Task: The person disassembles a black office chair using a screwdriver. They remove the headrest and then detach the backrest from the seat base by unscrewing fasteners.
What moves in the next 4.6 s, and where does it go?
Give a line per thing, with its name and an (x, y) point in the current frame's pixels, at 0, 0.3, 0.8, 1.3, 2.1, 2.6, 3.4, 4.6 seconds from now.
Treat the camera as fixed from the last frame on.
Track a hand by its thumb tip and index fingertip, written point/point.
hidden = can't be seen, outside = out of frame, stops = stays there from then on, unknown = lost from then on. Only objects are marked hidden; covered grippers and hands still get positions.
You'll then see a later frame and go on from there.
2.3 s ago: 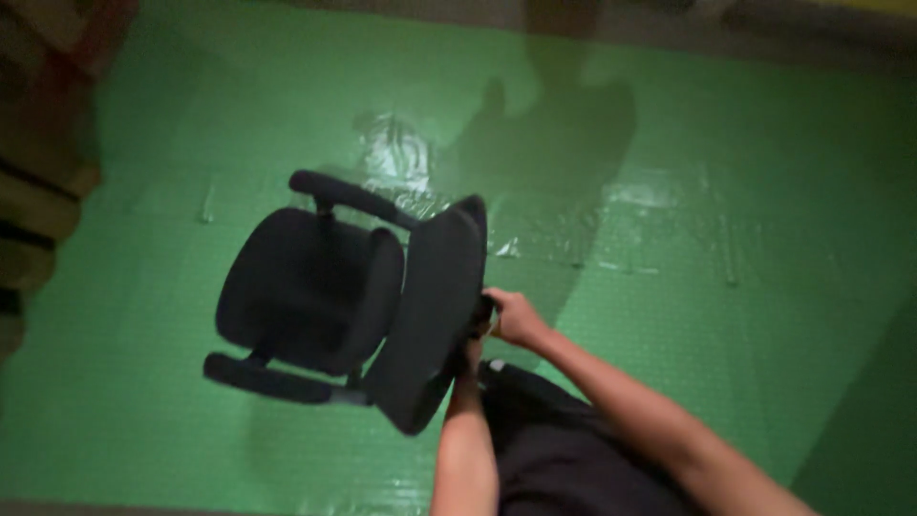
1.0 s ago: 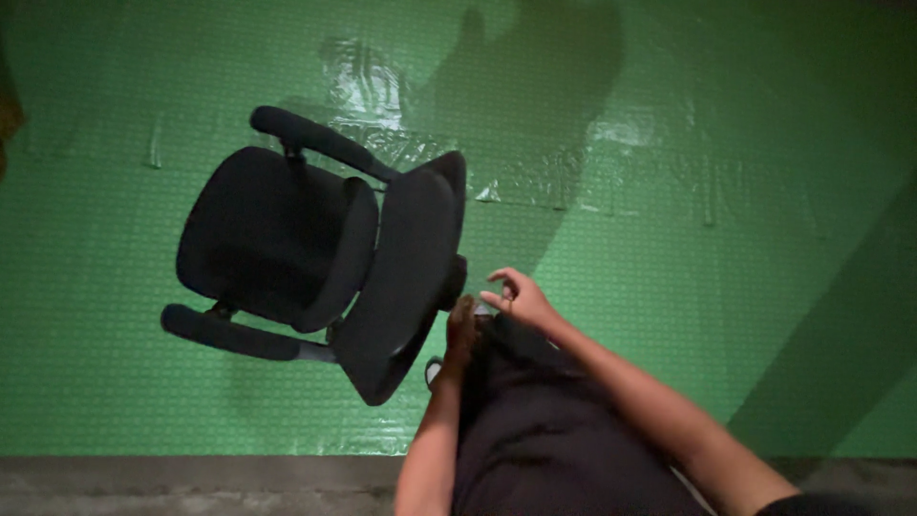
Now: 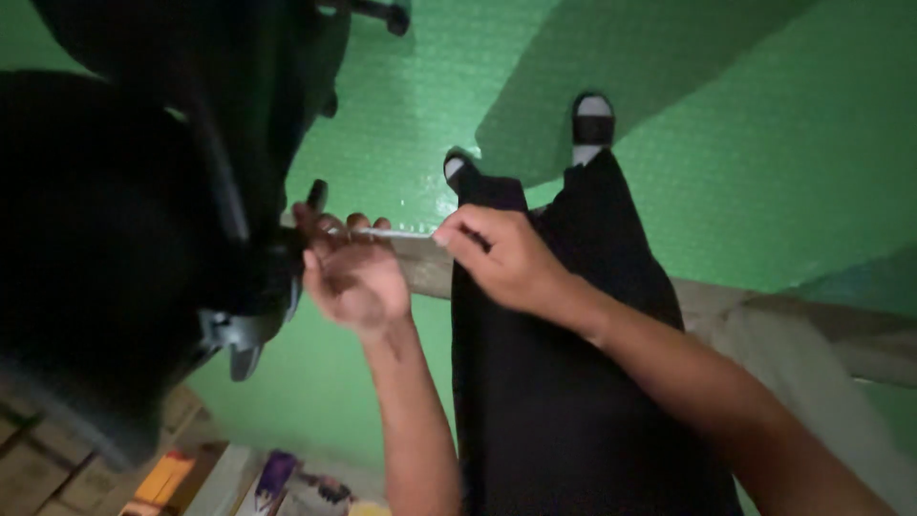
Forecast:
metal L-shaped hex key screwdriver: (401, 234) (416, 213) (404, 219) (398, 225) (390, 217) (410, 254) (398, 240) (395, 284)
left hand: (309, 257)/(299, 204) (327, 258)/(330, 242) (307, 282)/(316, 228) (332, 238)/(339, 214) (334, 222)/(342, 199) (339, 215)/(351, 212) (317, 231)/(331, 218) (349, 244)/(367, 234)
right hand: (443, 233)/(445, 232) (443, 213)/(448, 215) (438, 227)/(436, 219) (434, 230)/(431, 222) (429, 230)/(427, 224) (441, 294)/(447, 254) (443, 269)/(449, 230) (419, 340)/(420, 293)

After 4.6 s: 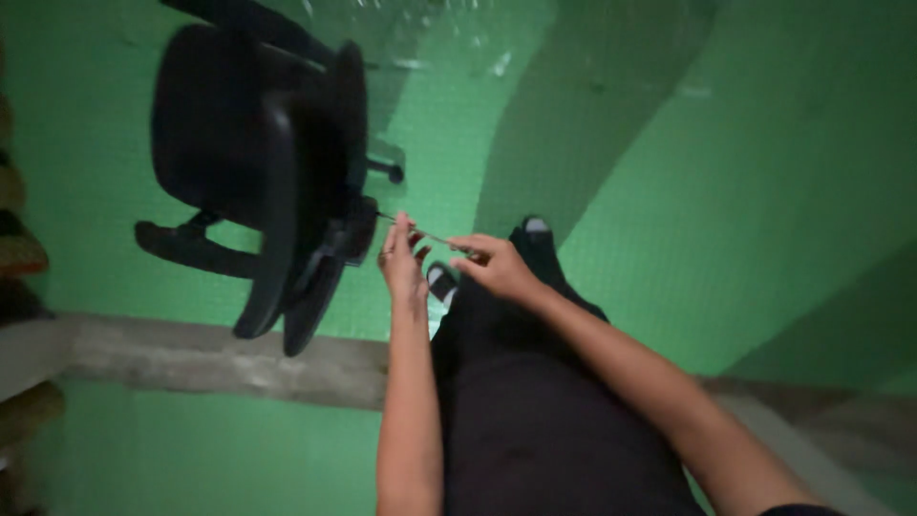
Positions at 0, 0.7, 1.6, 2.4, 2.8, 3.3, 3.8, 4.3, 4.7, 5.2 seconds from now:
metal L-shaped hex key screwdriver: (433, 238) (427, 220) (427, 227) (427, 228) (423, 226) (429, 232) (418, 225) (420, 224) (424, 242) (424, 242)
left hand: (401, 217)/(409, 220) (396, 216)/(402, 199) (396, 219)/(402, 201) (410, 216)/(406, 208) (408, 220)/(411, 209) (401, 223)/(406, 211) (399, 221)/(400, 210) (396, 233)/(393, 217) (398, 244)/(396, 230) (392, 246)/(393, 232)
right hand: (454, 262)/(453, 232) (459, 226)/(449, 242) (449, 234)/(440, 242) (439, 243)/(440, 231) (430, 230)/(435, 234) (427, 238)/(428, 235) (421, 231)/(422, 234) (429, 227)/(428, 232) (433, 244)/(430, 249) (431, 247)/(427, 249)

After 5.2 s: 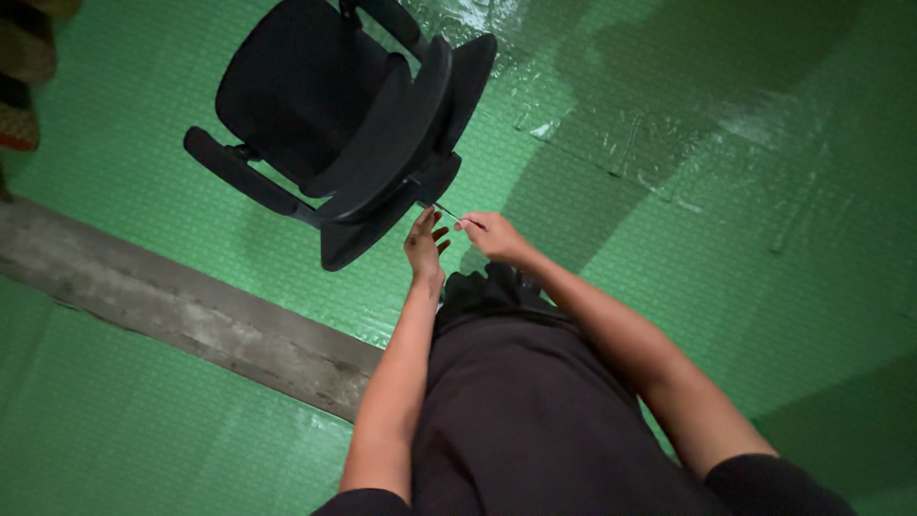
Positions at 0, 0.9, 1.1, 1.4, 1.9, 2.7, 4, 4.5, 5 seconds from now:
metal L-shaped hex key screwdriver: (458, 219) (457, 221) (459, 221) (460, 224) (461, 226) (462, 217) (493, 186) (483, 193) (480, 193)
left hand: (428, 216)/(432, 208) (442, 208)/(448, 202) (446, 206)/(450, 209) (445, 206)/(453, 200) (446, 204)/(452, 200) (444, 202)/(452, 202) (442, 215)/(446, 211) (449, 214)/(453, 206) (465, 200)/(472, 194)
right hand: (463, 224)/(457, 227) (464, 229)/(461, 240) (460, 230)/(462, 236) (462, 226)/(456, 234) (462, 226)/(460, 236) (468, 225)/(467, 229) (471, 181)/(470, 180) (484, 194)/(470, 195) (479, 194)/(472, 197)

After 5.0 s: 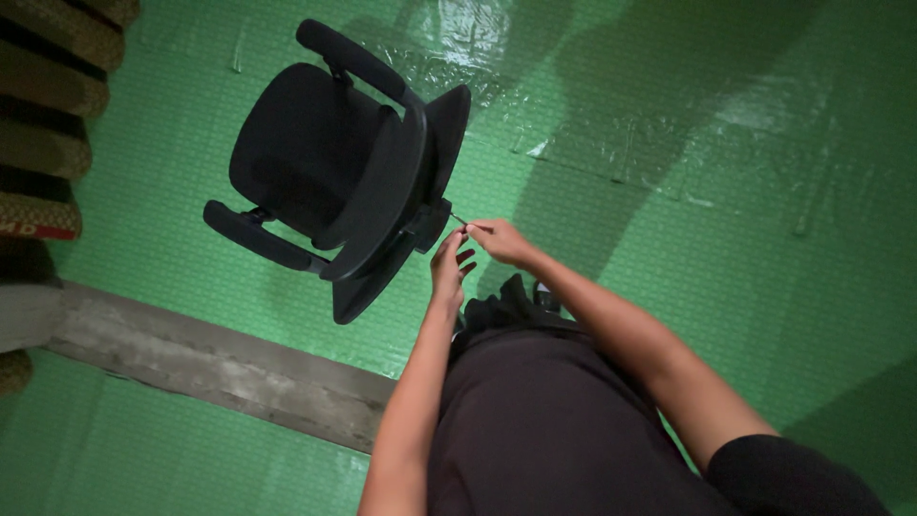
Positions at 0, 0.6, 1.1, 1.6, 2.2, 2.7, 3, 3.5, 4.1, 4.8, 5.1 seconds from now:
left hand: (457, 236)/(463, 229) (456, 229)/(457, 224) (450, 221)/(456, 218) (451, 230)/(457, 219) (447, 235)/(455, 230) (426, 249)/(444, 240) (430, 243)/(438, 242) (438, 242)/(448, 235) (442, 231)/(447, 229) stops

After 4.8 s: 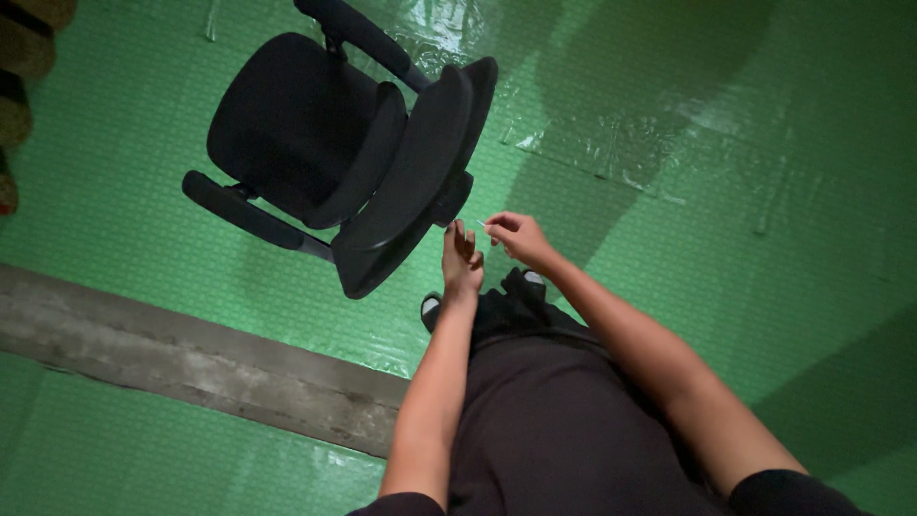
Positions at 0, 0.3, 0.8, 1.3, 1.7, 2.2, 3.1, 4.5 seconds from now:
small metal screws: (470, 232) (475, 231) (500, 237) (583, 267) (597, 299) (582, 284) (590, 254) hidden
left hand: (447, 226)/(454, 225) (451, 223)/(459, 219) (499, 242)/(503, 238) (578, 274)/(579, 272) (591, 298)/(588, 295) (583, 287)/(576, 282) (592, 254)/(590, 250) (431, 186)/(427, 180)
right hand: (488, 229)/(485, 226) (488, 230)/(483, 227) (511, 242)/(505, 237) (590, 281)/(590, 271) (600, 313)/(602, 301) (589, 288)/(587, 286) (593, 260)/(593, 263) (471, 155)/(462, 154)

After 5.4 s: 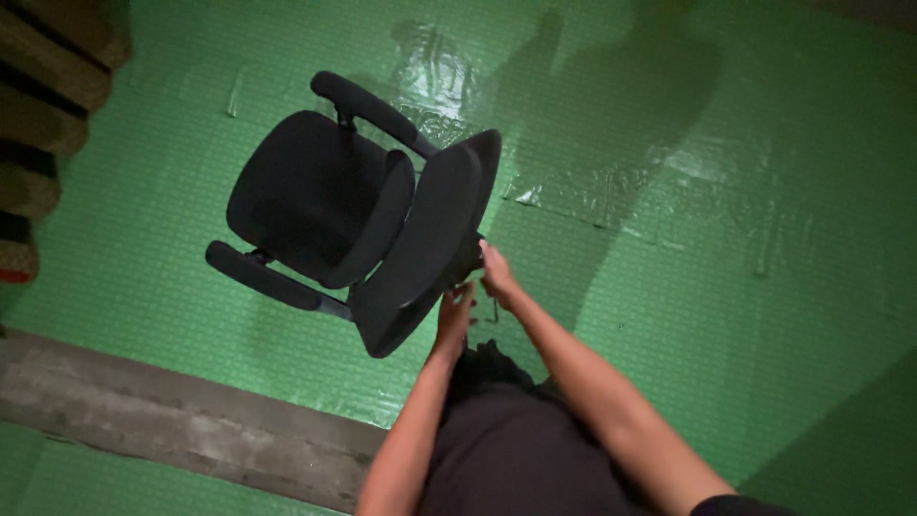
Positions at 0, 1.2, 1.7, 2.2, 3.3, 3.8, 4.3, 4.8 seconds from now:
metal L-shaped hex key screwdriver: (491, 291) (577, 285) hidden hidden hidden hidden hidden hidden
black chair headrest with mounting post: (430, 236) (548, 276) (637, 349) (662, 360) (745, 358) (711, 329) (704, 332) (674, 313)
left hand: (470, 287)/(463, 283) (535, 313)/(526, 299) (580, 367)/(588, 350) (593, 372)/(601, 361) (620, 349)/(607, 314) (613, 320)/(597, 293) (597, 320)/(576, 301) (597, 298)/(576, 270)
right hand: (486, 242)/(478, 251) (569, 301)/(567, 286) (645, 384)/(694, 369) (671, 399)/(746, 409) (769, 374)/(728, 382) (774, 386)/(717, 383) (831, 425)/(741, 400) (739, 407)/(686, 393)

